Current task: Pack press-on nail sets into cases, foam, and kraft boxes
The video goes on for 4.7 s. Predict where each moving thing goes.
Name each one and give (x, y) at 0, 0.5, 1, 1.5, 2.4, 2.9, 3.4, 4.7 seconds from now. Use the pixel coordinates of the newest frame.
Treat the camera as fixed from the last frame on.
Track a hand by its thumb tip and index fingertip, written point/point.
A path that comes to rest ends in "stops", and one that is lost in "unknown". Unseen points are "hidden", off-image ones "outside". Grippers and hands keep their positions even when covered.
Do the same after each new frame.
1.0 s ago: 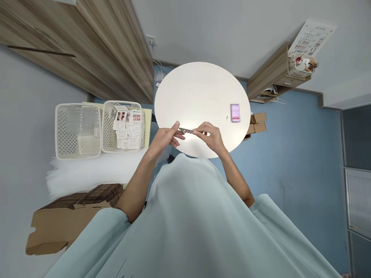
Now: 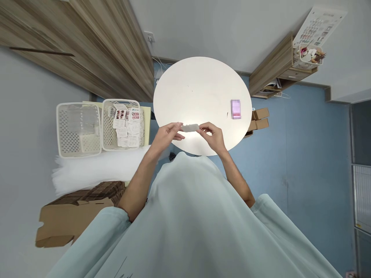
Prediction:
press-on nail set card: (190, 127) (193, 129) (199, 128) (208, 129) (180, 139) stops
left hand: (184, 124)/(185, 126) (192, 136)/(187, 124) (201, 132)/(195, 127) (210, 134)/(207, 135) (168, 143)/(167, 139) (117, 148)/(116, 144) (105, 139)/(106, 129) (96, 143)/(88, 144)
right hand: (196, 129)/(197, 128) (202, 127)/(199, 125) (207, 123)/(205, 122) (214, 122)/(211, 123) (183, 134)/(183, 131) (151, 137)/(152, 134) (123, 138)/(126, 136) (140, 141)/(139, 140)

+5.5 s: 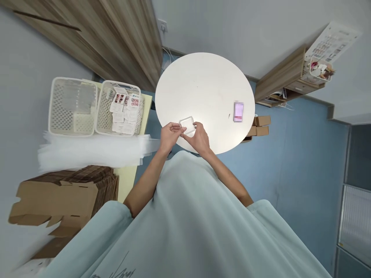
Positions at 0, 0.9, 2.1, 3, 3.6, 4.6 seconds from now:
press-on nail set card: (177, 133) (177, 133) (177, 133) (177, 133) (178, 134) (202, 129)
clear hinged plastic case: (187, 126) (202, 142) (192, 134) (150, 131) (145, 132) (202, 125)
left hand: (188, 127)/(181, 127) (204, 145)/(200, 132) (184, 144)/(186, 128) (149, 134)/(147, 127) (143, 134)/(142, 127) (199, 124)/(199, 122)
right hand: (180, 134)/(190, 123) (201, 153)/(204, 142) (198, 132)/(196, 131) (177, 131)/(180, 126) (183, 135)/(182, 132) (205, 128)/(207, 126)

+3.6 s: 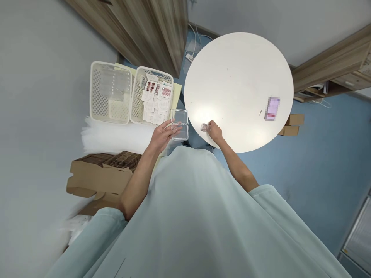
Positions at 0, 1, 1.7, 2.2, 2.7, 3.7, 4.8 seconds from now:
press-on nail set card: (205, 127) (240, 129) (235, 133) (215, 137) (207, 133) (214, 128) (201, 124)
clear hinged plastic case: (180, 125) (233, 121) (231, 124) (214, 129) (206, 131) (213, 128) (201, 124)
left hand: (179, 128)/(176, 120) (237, 124)/(236, 120) (235, 127)/(235, 121) (213, 130)/(214, 125) (201, 124)/(205, 121) (213, 133)/(209, 120) (200, 128)/(198, 123)
right hand: (209, 129)/(208, 125) (245, 129)/(245, 126) (245, 124)/(244, 122) (224, 111)/(222, 118) (219, 127)/(216, 124) (220, 137)/(221, 135) (206, 129)/(206, 127)

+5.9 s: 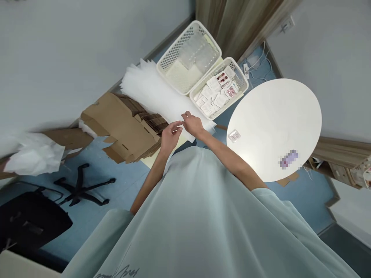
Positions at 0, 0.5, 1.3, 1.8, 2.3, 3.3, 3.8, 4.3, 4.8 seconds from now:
press-on nail set card: (234, 136) (234, 136) (234, 136) (234, 136) (234, 136) (236, 138) (245, 147) (245, 152) (246, 152)
clear hinged plastic case: (234, 136) (234, 136) (234, 136) (234, 136) (234, 136) (236, 138) (246, 147) (246, 152) (246, 152)
white foam wrap sheet: (165, 99) (163, 99) (224, 124) (279, 145) (273, 145) (259, 135) (261, 140) (262, 141) (267, 141)
left hand: (182, 128)/(182, 123) (173, 128)/(174, 124) (214, 119)/(213, 114) (270, 151)/(262, 140) (261, 146)/(263, 138) (231, 142)/(238, 135) (239, 148)/(247, 143) (238, 153)/(246, 149) (241, 153)/(246, 146)
right hand: (184, 122)/(183, 118) (186, 120)/(183, 120) (246, 127)/(240, 129) (282, 166)/(273, 165) (264, 162)/(262, 158) (242, 155)/(252, 150) (252, 163)/(255, 164) (251, 166)/(250, 167) (246, 159)/(246, 160)

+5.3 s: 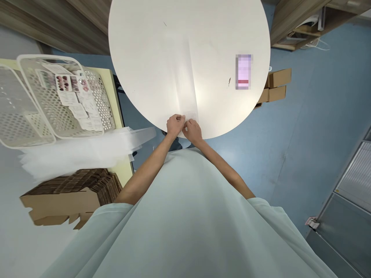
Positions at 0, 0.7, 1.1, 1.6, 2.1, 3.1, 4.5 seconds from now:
white foam wrap sheet: (183, 86) (185, 91) (186, 91) (187, 90) (190, 91) (184, 83) (187, 100)
left hand: (183, 116)/(183, 118) (183, 119)/(182, 120) (182, 118)/(183, 113) (192, 133)/(194, 117) (189, 126)/(194, 114) (182, 107)/(182, 109) (187, 126)/(186, 116)
right hand: (185, 127)/(183, 129) (195, 118)/(197, 119) (194, 118)/(196, 120) (194, 118)/(196, 120) (201, 117)/(196, 112) (195, 106)/(195, 107) (190, 126)/(189, 118)

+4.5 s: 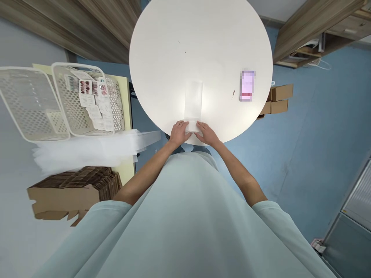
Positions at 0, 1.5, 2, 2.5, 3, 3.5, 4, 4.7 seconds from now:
white foam wrap sheet: (193, 108) (189, 120) (189, 115) (190, 113) (189, 126) (189, 120) (189, 121) (159, 119)
left hand: (191, 132)/(191, 122) (190, 138)/(192, 129) (190, 122)/(185, 117) (188, 120)/(192, 113) (188, 136)/(190, 127) (186, 121)/(184, 122) (188, 124)/(183, 124) (162, 123)/(159, 120)
right hand: (194, 132)/(193, 125) (194, 138)/(194, 128) (194, 120)/(197, 120) (193, 124)/(190, 114) (191, 136)/(191, 128) (192, 116)/(195, 112) (195, 125)/(196, 124) (168, 122)/(170, 122)

